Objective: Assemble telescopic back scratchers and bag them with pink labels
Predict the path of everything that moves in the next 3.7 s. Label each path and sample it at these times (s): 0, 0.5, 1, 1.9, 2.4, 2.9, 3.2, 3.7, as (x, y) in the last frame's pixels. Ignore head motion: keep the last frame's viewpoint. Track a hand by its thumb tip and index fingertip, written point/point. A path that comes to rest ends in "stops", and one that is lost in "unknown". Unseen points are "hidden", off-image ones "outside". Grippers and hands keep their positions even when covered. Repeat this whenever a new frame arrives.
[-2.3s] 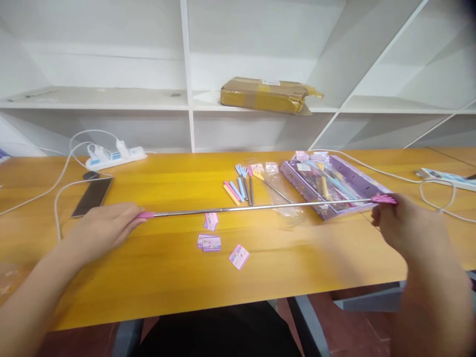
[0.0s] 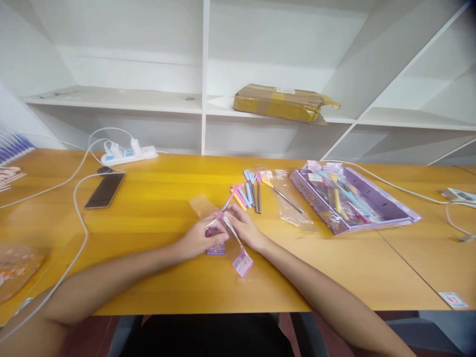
pink telescopic back scratcher: (222, 209) (242, 200) (234, 213) (216, 203) (216, 198) (207, 202) (191, 208) (201, 204)
clear plastic bag: (220, 230) (188, 198) (183, 196) (176, 192) (178, 188) (180, 191) (186, 205) (201, 205)
left hand: (229, 237)/(225, 239) (193, 194)/(193, 198) (193, 191)/(193, 196) (189, 188)/(192, 193) (189, 187)/(194, 191) (200, 195)/(205, 199) (218, 218)/(224, 221) (213, 209)/(213, 220)
right hand: (225, 213)/(224, 217) (248, 195)/(240, 203) (234, 214)/(232, 224) (235, 211)/(233, 211) (244, 205)/(237, 201) (232, 215)/(235, 209) (222, 231)/(226, 220) (233, 223)/(223, 216)

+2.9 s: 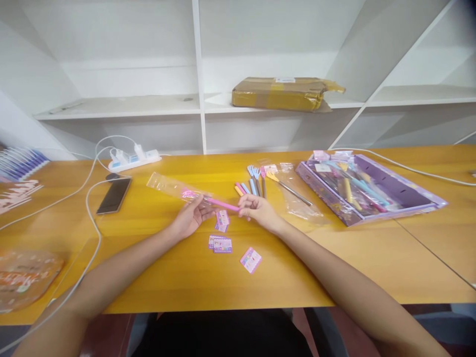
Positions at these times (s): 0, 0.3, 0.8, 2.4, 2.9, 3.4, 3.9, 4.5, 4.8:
pink telescopic back scratcher: (210, 201) (195, 207) (204, 203) (228, 211) (213, 265) (216, 276) (216, 284) (218, 289) (219, 289)
clear plastic bag: (183, 192) (189, 205) (204, 204) (229, 205) (214, 269) (217, 278) (216, 283) (218, 287) (219, 287)
pink label card: (222, 217) (222, 217) (222, 217) (222, 217) (222, 217) (222, 217) (233, 209) (224, 212) (224, 216)
left hand: (203, 195)/(208, 198) (222, 216)/(229, 219) (216, 208)/(217, 219) (228, 239)/(233, 243) (211, 205)/(212, 205) (210, 203)/(215, 212) (216, 206)/(216, 216) (220, 211)/(225, 213) (221, 214)/(225, 216)
right hand: (236, 212)/(239, 207) (226, 229)/(231, 218) (238, 220)/(227, 214) (227, 221)/(227, 219) (224, 232)/(227, 241) (226, 224)/(225, 213) (233, 205)/(237, 206) (232, 213)/(223, 206) (229, 216)/(224, 209)

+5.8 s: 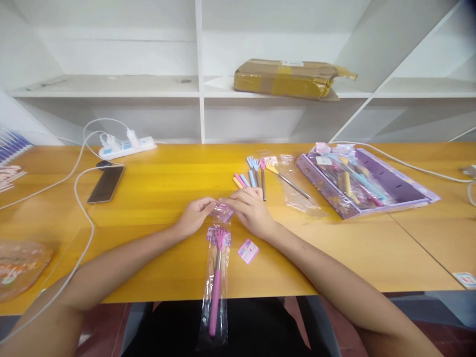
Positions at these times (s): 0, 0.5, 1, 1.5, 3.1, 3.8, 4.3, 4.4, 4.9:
pink telescopic back scratcher: (216, 279) (218, 277) (217, 280) (212, 277) (234, 246) (400, 136) (354, 175) (354, 173) (357, 179)
clear plastic bag: (216, 278) (218, 276) (217, 278) (212, 273) (234, 248) (405, 126) (351, 172) (351, 171) (353, 175)
pink label card: (222, 208) (225, 203) (220, 212) (216, 214) (209, 194) (438, 59) (324, 143) stops
left hand: (218, 203)/(222, 207) (219, 202)/(223, 207) (218, 203)/(221, 208) (212, 200)/(217, 203) (206, 194)/(210, 195) (209, 205)/(213, 197) (211, 208)/(216, 201) (211, 206)/(216, 202) (213, 205)/(218, 205)
right hand: (231, 204)/(218, 202) (229, 201)/(234, 201) (226, 211)/(223, 211) (227, 217)/(218, 214) (215, 235)/(217, 224) (382, 135)/(427, 103) (343, 163)/(357, 159) (341, 158)/(344, 153) (285, 171)/(289, 170)

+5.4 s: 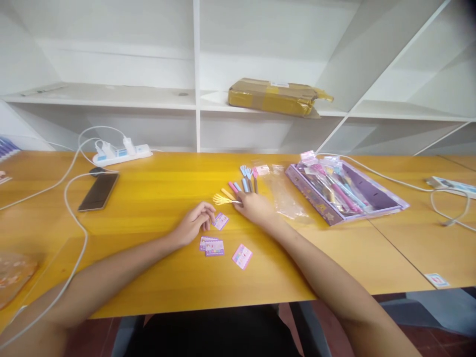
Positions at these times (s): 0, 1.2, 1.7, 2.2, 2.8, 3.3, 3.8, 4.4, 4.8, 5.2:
yellow telescopic back scratcher: (245, 204) (243, 203) (244, 205) (245, 206) (242, 209) (241, 211) (236, 215) (236, 203) (236, 207) (235, 209)
left hand: (209, 213)/(213, 213) (218, 219)/(225, 219) (218, 219)/(225, 219) (218, 220)/(223, 223) (218, 220)/(221, 226) (219, 221)/(220, 227) (219, 223)/(217, 231) (216, 216)/(215, 223) stops
right hand: (236, 203)/(236, 194) (245, 187)/(243, 201) (247, 188)/(243, 202) (245, 190)/(240, 202) (243, 193)/(237, 203) (238, 197)/(232, 208) (226, 205)/(222, 216) (268, 172)/(260, 186) (267, 182)/(256, 197) (266, 186)/(253, 200)

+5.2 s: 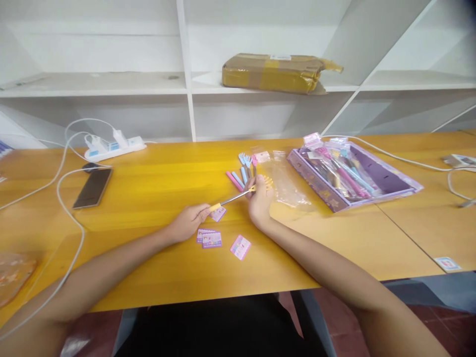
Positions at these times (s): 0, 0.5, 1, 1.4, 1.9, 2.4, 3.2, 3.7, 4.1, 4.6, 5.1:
yellow telescopic back scratcher: (231, 199) (228, 202) (226, 202) (227, 201) (209, 196) (225, 194) (237, 216) (219, 232) (218, 234) (219, 216) (237, 209)
left hand: (211, 210)/(211, 219) (212, 210)/(213, 219) (213, 209)/(211, 220) (212, 209)/(212, 220) (195, 203)/(192, 202) (124, 199)/(129, 202) (132, 226)/(123, 232) (190, 233)/(188, 238) (197, 237)/(191, 240) (202, 219)/(191, 220) (112, 208)/(109, 215)
right hand: (264, 174)/(250, 190) (254, 177)/(244, 194) (251, 176)/(243, 193) (249, 175)/(241, 192) (238, 194)/(231, 197) (337, 194)/(322, 190) (349, 210)/(340, 204) (254, 227)/(245, 227) (245, 232)/(234, 233) (246, 220)/(239, 218) (373, 211)/(358, 204)

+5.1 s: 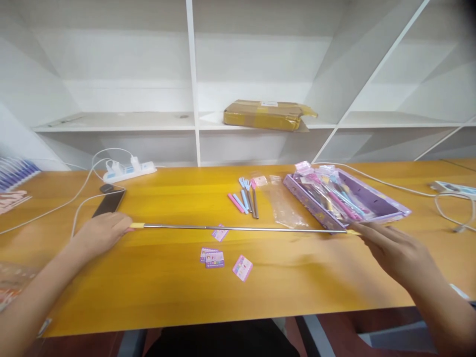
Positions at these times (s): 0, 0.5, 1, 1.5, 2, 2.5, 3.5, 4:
yellow telescopic back scratcher: (239, 229) (242, 229) (244, 217) (219, 215) (216, 218) (215, 218) (228, 222) (242, 231)
left hand: (128, 226)/(123, 232) (134, 231)/(129, 237) (152, 226)/(157, 223) (202, 223)/(202, 220) (200, 225)/(201, 222) (200, 225)/(198, 228) (118, 236)/(110, 239) (131, 239)/(125, 244)
right hand: (366, 234)/(351, 228) (363, 235)/(353, 223) (345, 213)/(341, 206) (253, 208)/(248, 203) (246, 213)/(238, 207) (243, 215)/(233, 212) (352, 216)/(342, 211) (354, 231)/(361, 234)

